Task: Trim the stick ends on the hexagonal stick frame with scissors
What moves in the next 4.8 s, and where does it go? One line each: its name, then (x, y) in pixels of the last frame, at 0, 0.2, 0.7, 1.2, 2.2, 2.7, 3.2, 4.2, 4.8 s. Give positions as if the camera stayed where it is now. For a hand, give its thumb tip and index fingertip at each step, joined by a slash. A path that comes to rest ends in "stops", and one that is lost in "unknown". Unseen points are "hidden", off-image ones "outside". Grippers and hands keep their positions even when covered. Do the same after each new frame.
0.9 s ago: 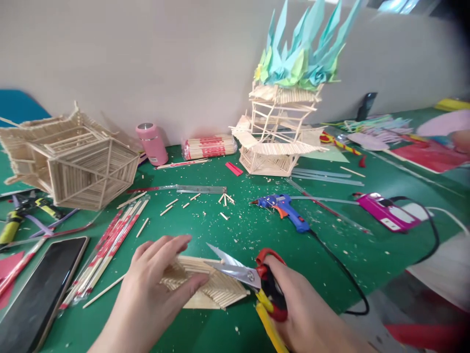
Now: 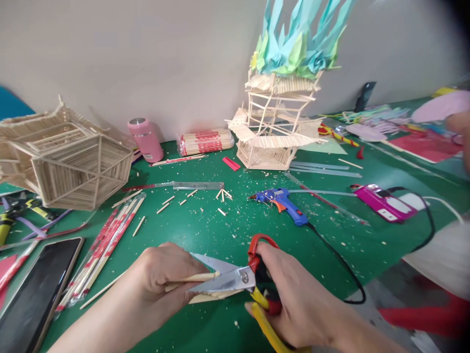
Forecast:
scissors with red and yellow handles: (252, 279) (252, 280) (253, 280) (250, 277) (247, 265) (258, 252) (254, 252) (254, 270) (256, 273)
right hand: (256, 301)/(259, 275) (267, 303)/(263, 278) (266, 300)/(261, 276) (255, 290)/(256, 269) (248, 277)/(247, 250) (243, 266)/(249, 237) (241, 260)/(248, 249) (252, 282)/(259, 267) (263, 288)/(266, 272)

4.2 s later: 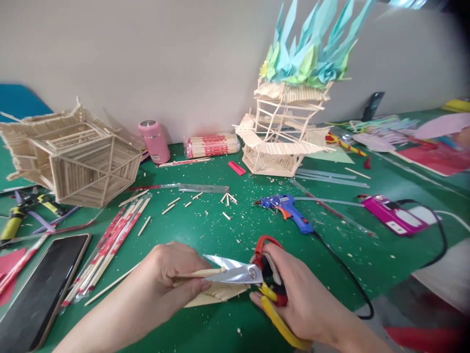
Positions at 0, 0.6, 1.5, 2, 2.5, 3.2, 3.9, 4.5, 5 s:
hexagonal wooden stick panel: (211, 291) (211, 293) (204, 281) (205, 286) (213, 286) (214, 279) (214, 336) (213, 350) outside
scissors with red and yellow handles: (259, 277) (261, 280) (264, 280) (268, 283) (267, 284) (263, 270) (269, 296) (271, 308) (273, 308)
left hand: (212, 276)/(208, 306) (212, 280)/(214, 306) (217, 282)/(228, 297) (212, 283)/(224, 296) (202, 291)/(230, 285) (210, 264)/(205, 249) (215, 297)/(200, 303) (219, 328)/(211, 326) (219, 332)/(210, 333)
right hand: (257, 289)/(265, 274) (268, 296)/(272, 279) (262, 288)/(273, 279) (278, 294)/(280, 280) (275, 297)/(282, 284) (267, 288)/(272, 276) (289, 334)/(266, 297) (286, 337)/(270, 312) (298, 335)/(267, 305)

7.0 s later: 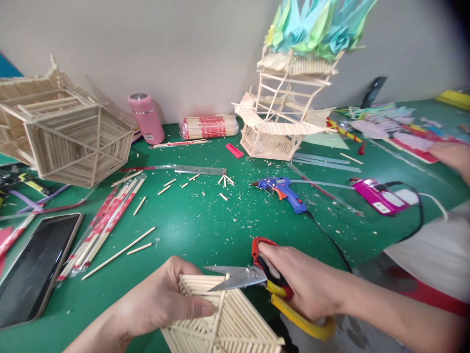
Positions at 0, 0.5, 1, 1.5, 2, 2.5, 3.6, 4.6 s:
hexagonal wooden stick panel: (217, 324) (215, 305) (196, 249) (195, 246) (202, 244) (211, 261) (225, 299) (225, 317)
scissors with red and yellow handles: (264, 277) (271, 275) (263, 265) (259, 265) (262, 256) (272, 255) (283, 269) (284, 284)
left hand: (218, 313)/(204, 318) (212, 295)/(207, 317) (182, 276)/(197, 258) (194, 271)/(201, 253) (223, 291)/(211, 251) (216, 238)/(207, 195) (219, 282)/(211, 301) (220, 299)/(212, 320)
right hand: (280, 294)/(273, 276) (289, 293)/(276, 279) (268, 287)/(271, 273) (262, 289)/(262, 274) (270, 277)/(270, 265) (277, 262)/(285, 255) (296, 298)/(289, 267) (305, 302)/(293, 284)

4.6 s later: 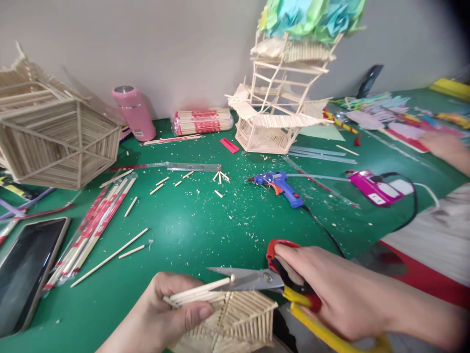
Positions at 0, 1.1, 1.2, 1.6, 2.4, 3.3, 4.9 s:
hexagonal wooden stick panel: (220, 322) (219, 317) (218, 310) (214, 296) (214, 290) (215, 318) (183, 255)
scissors with red and yellow handles: (281, 282) (276, 277) (276, 274) (272, 266) (274, 265) (274, 283) (277, 214)
left hand: (215, 304)/(207, 325) (210, 293)/(217, 311) (211, 291)/(218, 307) (207, 285)/(220, 304) (201, 283)/(211, 259) (200, 312)/(199, 326) (174, 240)/(173, 258)
right hand: (303, 299)/(290, 283) (293, 290)/(282, 274) (291, 288)/(282, 269) (283, 291)/(276, 261) (291, 280)/(276, 264) (289, 301)/(273, 286) (266, 229)/(258, 212)

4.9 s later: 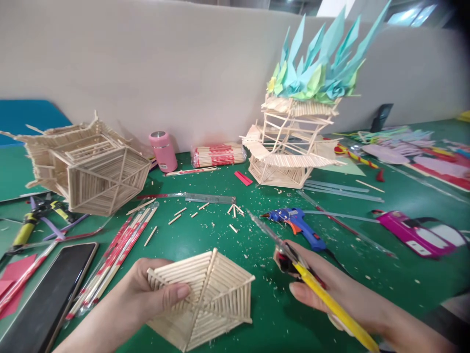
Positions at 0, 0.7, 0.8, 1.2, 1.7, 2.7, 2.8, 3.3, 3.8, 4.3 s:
hexagonal wooden stick panel: (201, 302) (225, 264) (226, 265) (239, 321) outside outside outside (222, 323) (222, 306) (228, 314)
scissors with red and yellow handles: (295, 263) (274, 256) (275, 258) (276, 265) (281, 289) (282, 321) (281, 320) (277, 290) (275, 278) (275, 281)
left hand: (193, 284)/(191, 304) (244, 308)/(237, 273) (250, 323)/(238, 278) (231, 272)/(229, 257) (235, 307)/(230, 326) (230, 340)/(234, 348) (230, 338)/(233, 352) (224, 297)/(230, 310) (229, 285)/(226, 307) (233, 293)/(230, 319)
right hand: (285, 281)/(274, 256) (247, 260)/(252, 263) unknown

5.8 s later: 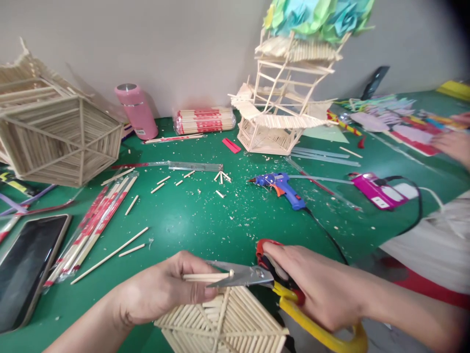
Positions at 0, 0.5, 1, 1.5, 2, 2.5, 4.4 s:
hexagonal wooden stick panel: (220, 326) (216, 316) (217, 320) (217, 322) (221, 324) (218, 318) (214, 315)
scissors with red and yellow handles: (272, 280) (264, 271) (267, 275) (266, 277) (268, 279) (262, 273) (258, 273)
left hand: (225, 294)/(226, 316) (219, 284)/(219, 295) (220, 288)/(216, 308) (221, 289)/(215, 312) (225, 298)/(214, 329) (222, 290)/(218, 313) (230, 300)/(206, 312)
right hand: (293, 296)/(276, 279) (275, 287)/(262, 267) (280, 294)/(267, 271) (282, 297)/(271, 277) (292, 300)/(274, 278) (280, 289)/(271, 270) (278, 289)/(262, 269)

